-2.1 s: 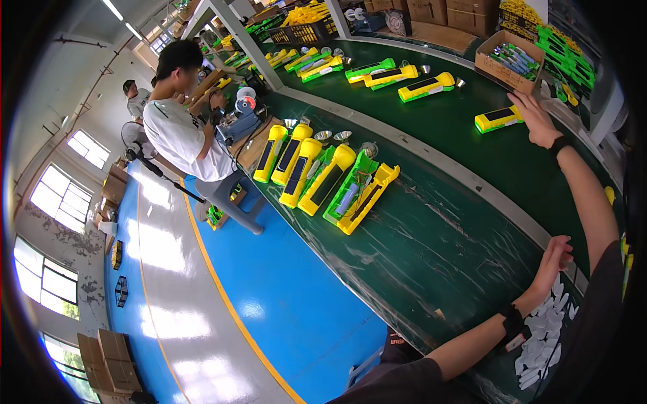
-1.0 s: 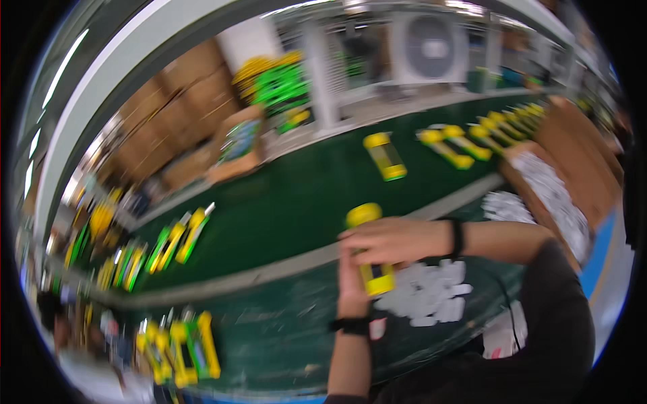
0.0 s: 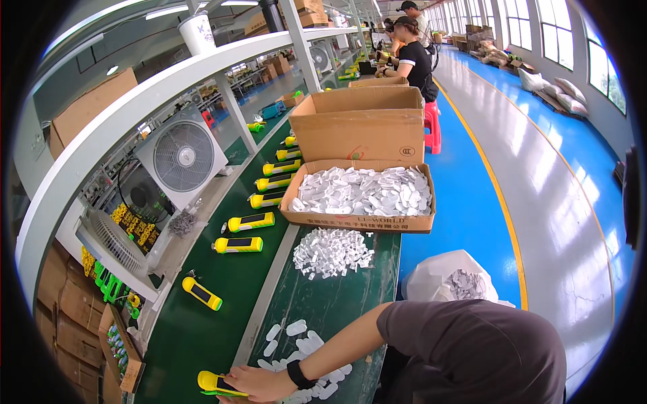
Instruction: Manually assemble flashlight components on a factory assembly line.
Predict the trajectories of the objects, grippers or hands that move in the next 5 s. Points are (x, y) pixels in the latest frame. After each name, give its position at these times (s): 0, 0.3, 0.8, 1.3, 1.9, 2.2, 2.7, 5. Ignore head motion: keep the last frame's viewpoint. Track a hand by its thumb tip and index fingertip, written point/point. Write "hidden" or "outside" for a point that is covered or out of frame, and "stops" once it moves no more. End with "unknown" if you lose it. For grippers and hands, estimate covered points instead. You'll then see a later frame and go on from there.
yellow and green flashlight: (228, 386) (226, 386) (233, 371) (234, 372) (228, 386) (227, 383) (237, 384) (230, 380)
left hand: (224, 389)/(226, 375) (223, 387)/(226, 372) (221, 382)/(221, 361) (221, 387)/(221, 364) (223, 385)/(230, 375) (221, 386)/(228, 373) (229, 385)/(226, 373) (232, 374)/(236, 357)
right hand: (242, 400)/(230, 385) (245, 388)/(230, 379) (244, 367)/(232, 362) (250, 373)/(234, 367) (249, 396)/(235, 389) (246, 391)/(236, 383) (267, 370)/(262, 358) (233, 386)/(227, 379)

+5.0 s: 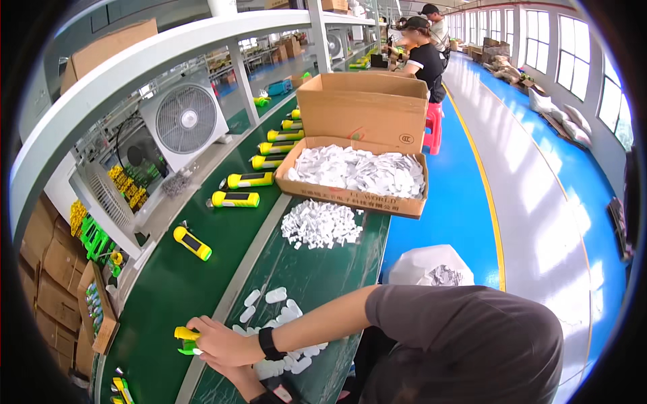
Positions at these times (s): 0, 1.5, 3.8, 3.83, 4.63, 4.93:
yellow and green flashlight: (202, 343) (218, 339) stops
white oval plastic cover: (197, 351) (204, 344) (207, 340) (206, 339) (208, 328) (210, 328)
left hand: (205, 338)/(211, 320) (203, 343)/(208, 324) (214, 339)/(215, 329) (215, 340)/(213, 329) (222, 339)/(211, 325) (223, 339)/(212, 325)
right hand: (204, 350)/(199, 341) (237, 349)/(224, 332) (295, 240)/(290, 236) (294, 240)/(290, 235) (259, 278)/(255, 272) (270, 264)/(265, 260)

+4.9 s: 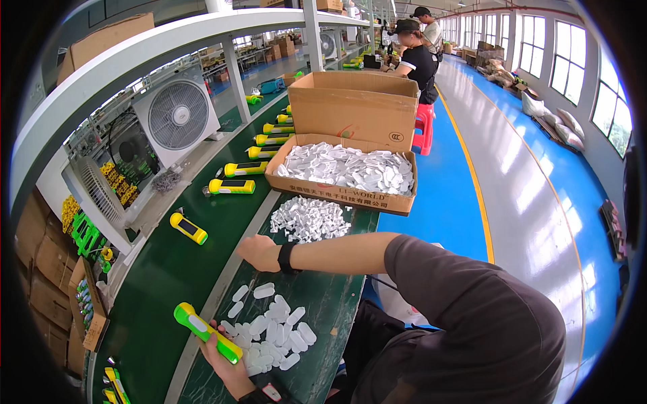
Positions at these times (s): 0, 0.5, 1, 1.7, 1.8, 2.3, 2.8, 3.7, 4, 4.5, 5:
yellow and green flashlight: (208, 333) (206, 341) (206, 327) (209, 326) (207, 330) (208, 329) (214, 327) (182, 253) (187, 251) (186, 257) (191, 249)
yellow and green flashlight: (116, 385) (116, 385) (116, 385) (116, 385) (116, 385) (116, 385) (116, 385) (116, 385) (121, 386) (129, 373) (147, 346)
white oval plastic cover: (198, 324) (198, 332) (209, 312) hidden hidden hidden hidden (178, 251) hidden hidden hidden
left hand: (212, 335)/(201, 322) (213, 338)/(199, 328) (227, 328)/(200, 317) (233, 325)/(195, 317) (228, 332)/(192, 325) (223, 331)/(191, 323) (224, 331)/(193, 320) (151, 356)/(132, 357) outside/(130, 403) (148, 335)/(130, 323) (166, 359)/(153, 361)
right hand: (258, 260)/(253, 257) (257, 259)/(251, 254) (208, 311)/(207, 307) (203, 317)/(203, 308) (197, 322)/(192, 304) (191, 320)/(188, 300) (196, 321)/(194, 307) (208, 264)/(197, 239) (212, 264)/(204, 243) (200, 273)/(194, 260) (163, 338)/(173, 324)

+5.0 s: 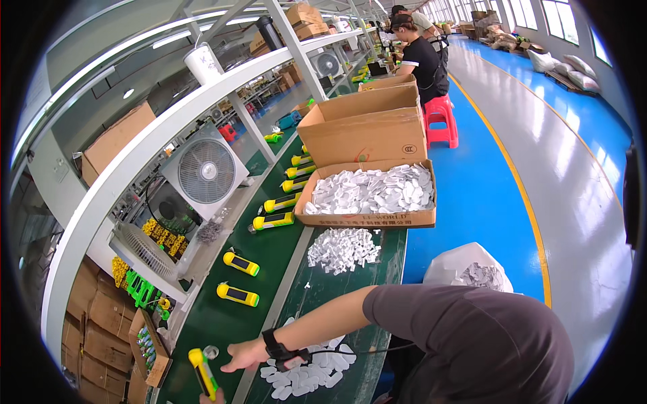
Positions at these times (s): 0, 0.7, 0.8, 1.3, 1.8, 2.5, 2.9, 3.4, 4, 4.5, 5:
yellow and green flashlight: (203, 374) (252, 338) (255, 341) (259, 344) (249, 344) (246, 353) (246, 365) (246, 366) (249, 365) (245, 369) (256, 357)
white oval plastic cover: hidden hidden hidden hidden hidden hidden hidden (290, 334) (250, 350) (256, 354) hidden
left hand: (225, 384)/(213, 387) (234, 351)/(246, 331) (240, 350)/(247, 332) (252, 354)/(258, 338) (255, 350)/(252, 332) (257, 352)/(254, 336) (259, 347)/(260, 344) (261, 346)/(259, 343) (273, 342)/(254, 338) (275, 341)/(254, 343) (266, 352)/(263, 340)
right hand: (220, 367)/(231, 355) (261, 353)/(252, 340) (264, 352)/(256, 337) (269, 348)/(265, 337) (277, 336)/(268, 330) (280, 341)/(271, 336) (293, 340)/(288, 335) (297, 337)/(275, 334) (255, 350)/(255, 344) (261, 355)/(259, 348) (255, 365)/(254, 357)

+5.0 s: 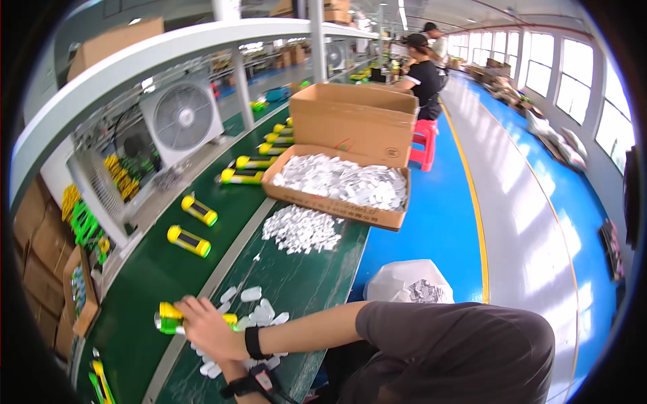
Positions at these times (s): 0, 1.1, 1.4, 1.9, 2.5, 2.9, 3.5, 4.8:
yellow and green flashlight: (196, 320) (205, 315) (209, 318) (210, 317) (218, 311) (213, 310) (218, 307) (207, 299)
white oval plastic cover: hidden (191, 317) (195, 314) (201, 308) (200, 310) (199, 310) (203, 305) hidden
small white switch piece: hidden hidden hidden hidden (208, 282) (206, 300) hidden hidden
left hand: (203, 319)/(200, 305) (191, 315)/(203, 300) (193, 314)/(203, 305) (201, 310)/(208, 305) (220, 306)/(208, 295) (225, 304)/(200, 296) stops
right hand: (190, 330)/(189, 321) (228, 329)/(220, 313) (229, 319)/(228, 313) (259, 254)/(265, 244) (210, 286)/(211, 281) (205, 299)/(207, 300) (203, 298)/(201, 289) (178, 280)/(184, 276)

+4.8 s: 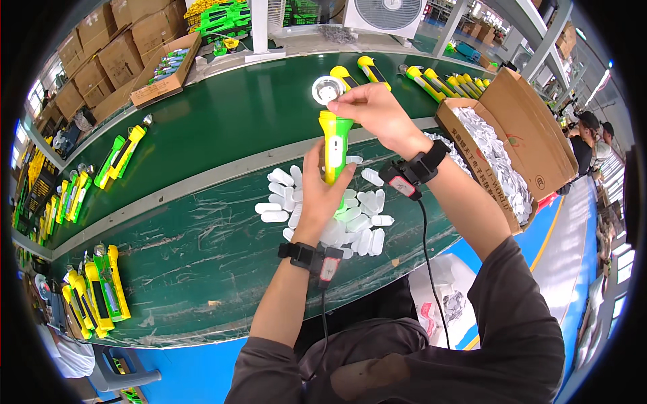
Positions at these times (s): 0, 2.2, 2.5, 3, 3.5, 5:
yellow and green flashlight: (335, 147) (314, 164) (314, 162) (323, 150) (280, 129) (277, 95)
left hand: (349, 165)/(326, 141) (302, 147)/(323, 148) (300, 144)/(321, 144) (317, 151)/(335, 139) (291, 137)/(270, 117) (358, 87)/(349, 88)
right hand: (330, 106)/(334, 109) (390, 217)/(395, 188) (396, 227)/(399, 190) (392, 217)/(394, 181) (395, 230)/(398, 188) (386, 238)/(388, 196)

